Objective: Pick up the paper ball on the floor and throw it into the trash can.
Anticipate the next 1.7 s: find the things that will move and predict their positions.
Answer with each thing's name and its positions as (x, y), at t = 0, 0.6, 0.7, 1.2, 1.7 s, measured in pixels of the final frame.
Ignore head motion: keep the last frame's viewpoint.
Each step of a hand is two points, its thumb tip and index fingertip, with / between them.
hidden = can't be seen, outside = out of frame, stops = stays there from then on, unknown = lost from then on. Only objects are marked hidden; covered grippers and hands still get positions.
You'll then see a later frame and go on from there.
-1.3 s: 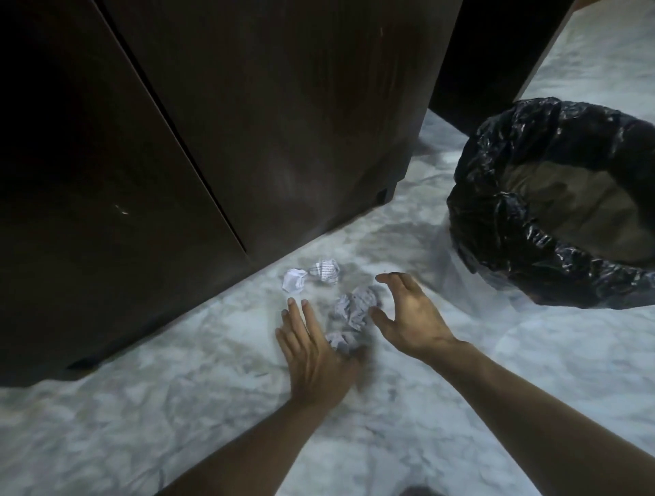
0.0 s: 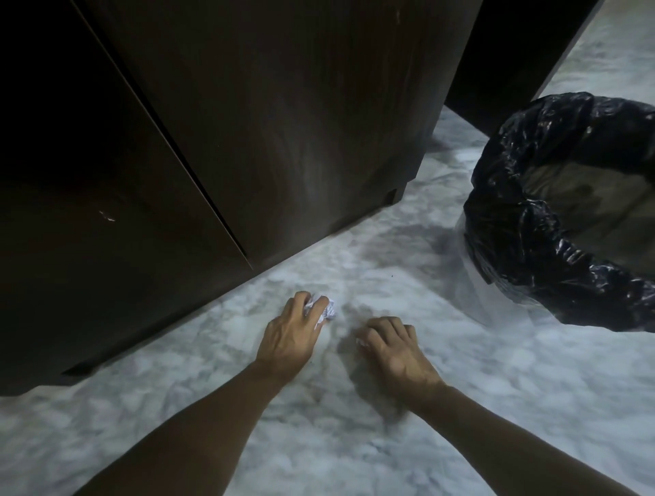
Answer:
bunch of crumpled white lined paper balls: (320, 309) (483, 135) (590, 98) hidden hidden
bunch of crumpled white paper balls: (362, 342) (633, 168) outside hidden hidden
left hand: (319, 321)/(324, 306) (481, 148)/(469, 111) (575, 118)/(566, 68) outside/(632, 134) (628, 266)/(555, 177)
right hand: (365, 344)/(361, 338) (615, 149)/(633, 116) outside outside outside

